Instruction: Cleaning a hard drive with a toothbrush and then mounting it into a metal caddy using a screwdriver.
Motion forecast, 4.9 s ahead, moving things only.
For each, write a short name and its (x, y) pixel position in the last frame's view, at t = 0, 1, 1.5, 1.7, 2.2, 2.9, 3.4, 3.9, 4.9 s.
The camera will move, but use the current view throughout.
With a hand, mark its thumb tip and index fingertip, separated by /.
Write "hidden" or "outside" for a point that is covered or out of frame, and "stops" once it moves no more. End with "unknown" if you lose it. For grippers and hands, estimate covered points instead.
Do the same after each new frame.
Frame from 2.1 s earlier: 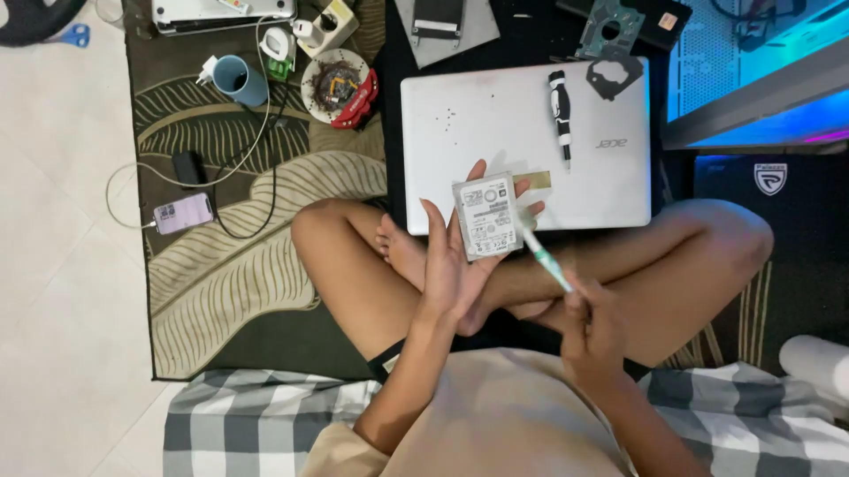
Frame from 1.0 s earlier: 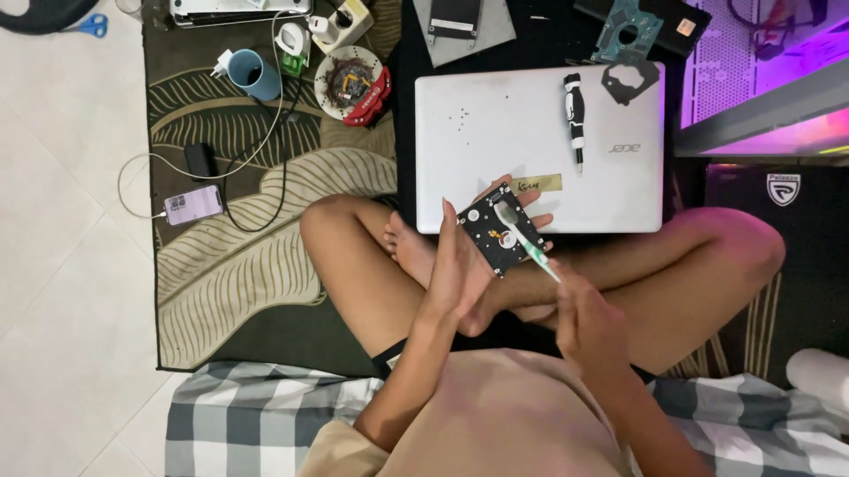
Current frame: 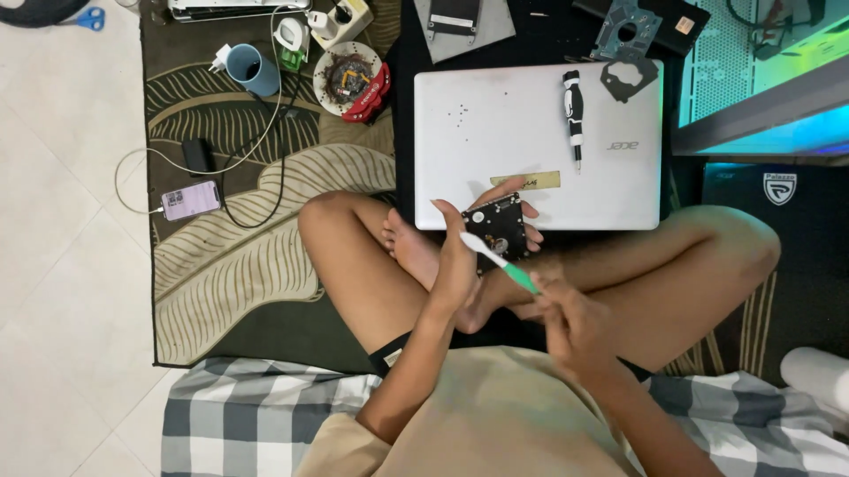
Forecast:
2.5-inch hard drive: (496, 233) (460, 210) (419, 276) (438, 266) (492, 204) (535, 199) (542, 200) (530, 207) (505, 188)
green and white toothbrush: (515, 273) (562, 243) (628, 162) stops
teal circuit board: (625, 32) (625, 32) (625, 32) (625, 32) (625, 32) (625, 32) (625, 32) (625, 32) (633, 13)
left hand: (428, 199)/(521, 180) (397, 187)/(444, 182) (434, 265)/(410, 240) (453, 256)/(436, 225) (496, 202)/(503, 183) (543, 198)/(547, 176) (555, 219)/(556, 176) (524, 202)/(539, 185) (504, 182)/(516, 170)
right hand: (546, 302)/(541, 289) (584, 271)/(580, 264) (641, 187)/(644, 179) (626, 180)/(643, 170) (706, 225)/(708, 231) (683, 215)/(678, 218) (680, 216)/(677, 217) (685, 211)/(678, 219) (651, 17)/(668, 7)

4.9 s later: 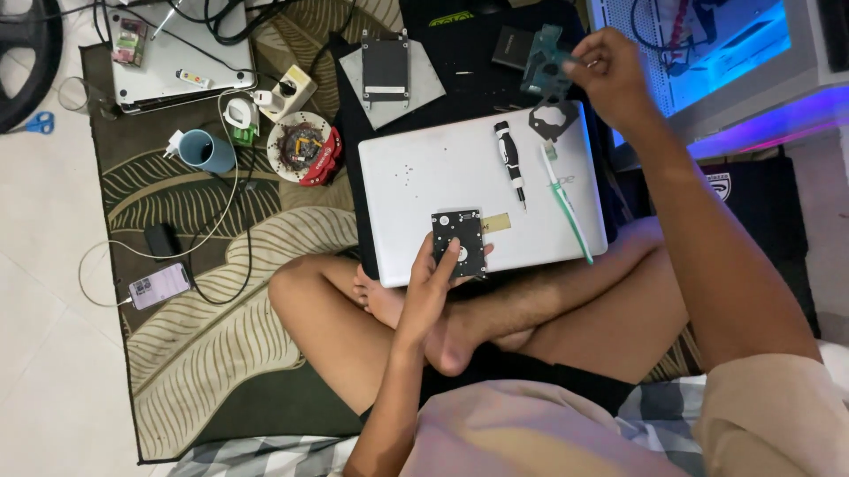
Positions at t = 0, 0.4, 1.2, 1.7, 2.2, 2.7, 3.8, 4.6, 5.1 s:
2.5-inch hard drive: (459, 244) (452, 249) (437, 288) (450, 290) (469, 289) (470, 295) (474, 297) (475, 302) (473, 304)
teal circuit board: (548, 66) (522, 149) (458, 268) (472, 268) (489, 261) (499, 273) (489, 272) (503, 278) (503, 271)
dark gray insulating pad with cutout: (553, 119) (553, 119) (553, 120) (589, 83) (493, 263) (502, 274) (493, 274) (507, 281) (515, 275)
left hand: (456, 240)/(467, 224) (458, 241)/(455, 218) (438, 282)/(439, 299) (448, 280)/(452, 299) (466, 278)/(476, 291) (461, 287)/(476, 303) (468, 286)/(474, 299) (488, 295)/(487, 298) (474, 283)/(479, 295)
right hand: (565, 66)/(577, 58) (547, 152)/(561, 129) (562, 107)/(575, 97) (590, 106)/(597, 104) (509, 288)/(487, 282) (520, 255)/(526, 228) (505, 301)/(504, 296) (514, 276)/(526, 266) (524, 262)/(537, 260)

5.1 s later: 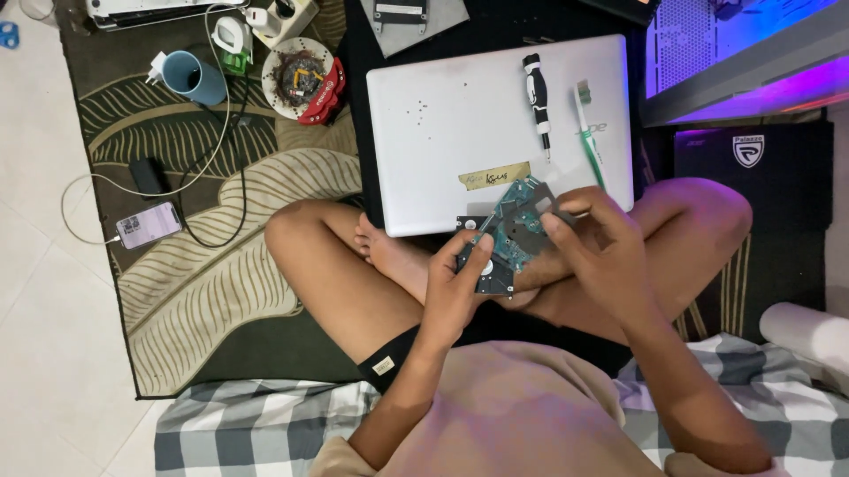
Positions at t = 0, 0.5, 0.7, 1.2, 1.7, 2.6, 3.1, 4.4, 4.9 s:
dark gray insulating pad with cutout: (535, 227) (515, 234) (514, 231) (516, 231) (513, 221) (517, 225) (533, 223) (545, 215) (555, 221)
left hand: (489, 234)/(493, 247) (476, 231)/(489, 239) (474, 236)/(487, 243) (492, 239)/(498, 250) (495, 230)/(498, 239) (497, 238)/(497, 243) (495, 240)/(505, 252) (497, 252)/(503, 252) (495, 252)/(501, 258)
right hand: (545, 214)/(559, 212) (523, 234)/(529, 223) (529, 227)/(543, 219) (529, 222)/(544, 219) (535, 225)/(545, 205) (550, 216)/(546, 203) (562, 207)/(567, 203) (610, 182)/(580, 175) (572, 224)/(575, 217)

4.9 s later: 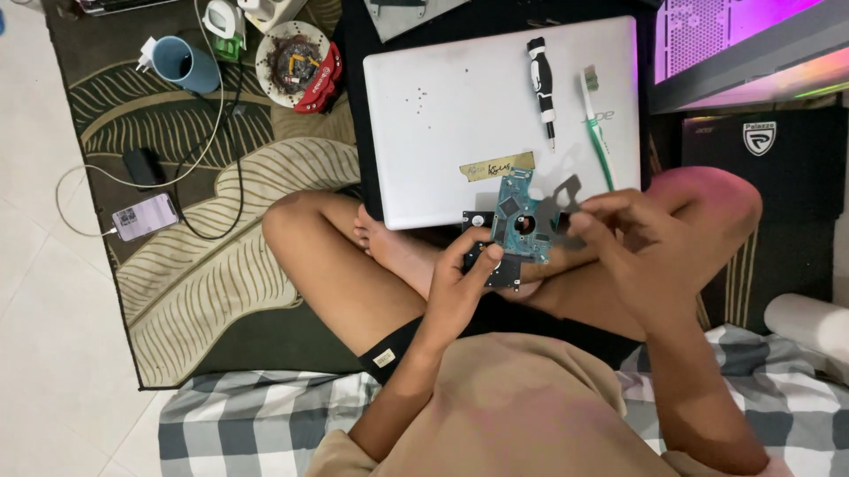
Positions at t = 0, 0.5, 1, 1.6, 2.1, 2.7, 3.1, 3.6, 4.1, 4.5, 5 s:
dark gray insulating pad with cutout: (558, 215) (527, 232) (525, 231) (529, 232) (528, 232) (528, 232) (529, 234) (528, 231) (530, 231) (529, 232) (524, 239)
right hand: (577, 218)/(579, 210) (534, 221)/(545, 211) (545, 211)/(551, 196) (572, 203)/(551, 204) (564, 222)/(567, 198) (576, 213)/(568, 210) (576, 216)/(576, 209) (561, 234)/(575, 198) (561, 236)/(574, 199) (557, 237)/(572, 203) (561, 239)/(569, 206)

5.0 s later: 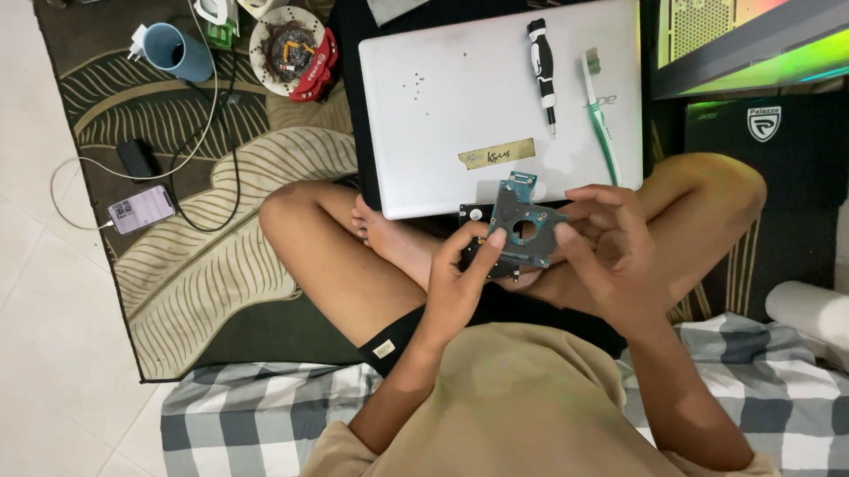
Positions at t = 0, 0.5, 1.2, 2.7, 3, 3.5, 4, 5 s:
2.5-inch hard drive: (490, 242) (480, 236) (577, 214) (529, 214) (526, 211) (523, 216) (541, 214) (551, 214)
teal circuit board: (524, 224) (509, 215) (460, 215) (487, 215) (485, 220) (482, 223) (491, 224) (497, 223)
dark gray insulating pad with cutout: (524, 228) (509, 219) (462, 219) (489, 222) (488, 226) (488, 231) (495, 228) (499, 227)
left hand: (499, 232)/(503, 242) (489, 228)/(498, 240) (436, 233)/(443, 248) (484, 239)/(497, 203) (477, 237)/(480, 207) (478, 227)/(481, 190) (475, 225)/(489, 195) (485, 230)/(493, 204)
right hand: (562, 227)/(570, 194) (510, 255)/(505, 234) (597, 249)/(606, 229) (513, 265)/(539, 221) (513, 251)/(530, 216) (512, 257)/(531, 222) (532, 252)/(547, 219) (545, 254)/(562, 220)

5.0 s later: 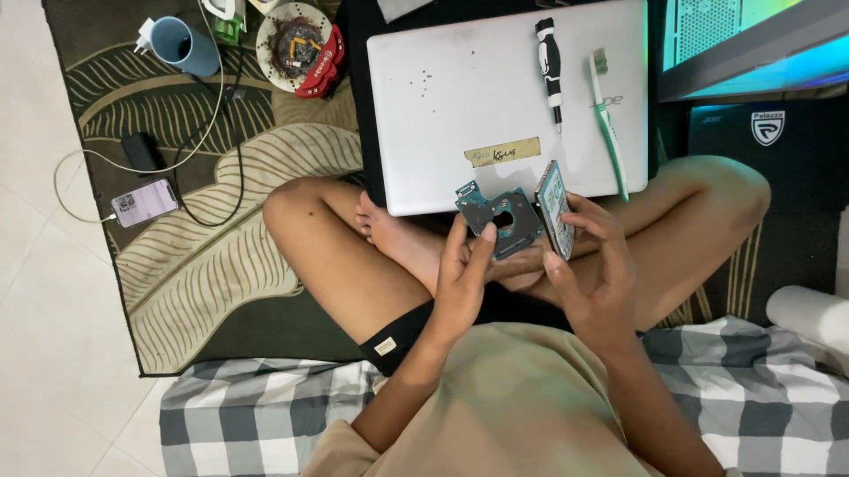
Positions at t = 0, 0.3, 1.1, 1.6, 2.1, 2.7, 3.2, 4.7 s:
2.5-inch hard drive: (554, 212) (549, 214) (498, 209) (495, 212) (494, 212) (499, 212) (495, 225) (513, 229)
teal circuit board: (500, 220) (497, 219) hidden hidden hidden hidden (503, 234) (515, 238)
left hand: (488, 227)/(497, 201) (492, 222)/(504, 198) (458, 234)/(484, 195) (484, 224)/(494, 193) (475, 227)/(483, 189) (482, 227)/(491, 200) (479, 245)/(486, 219) (505, 242)/(508, 212)
right hand: (548, 251)/(565, 218) (542, 254)/(562, 222) (487, 241)/(506, 212) (488, 249)/(506, 214) (510, 232)/(535, 220) (527, 228)/(533, 208) (509, 257)/(497, 265) (548, 240)/(543, 242)

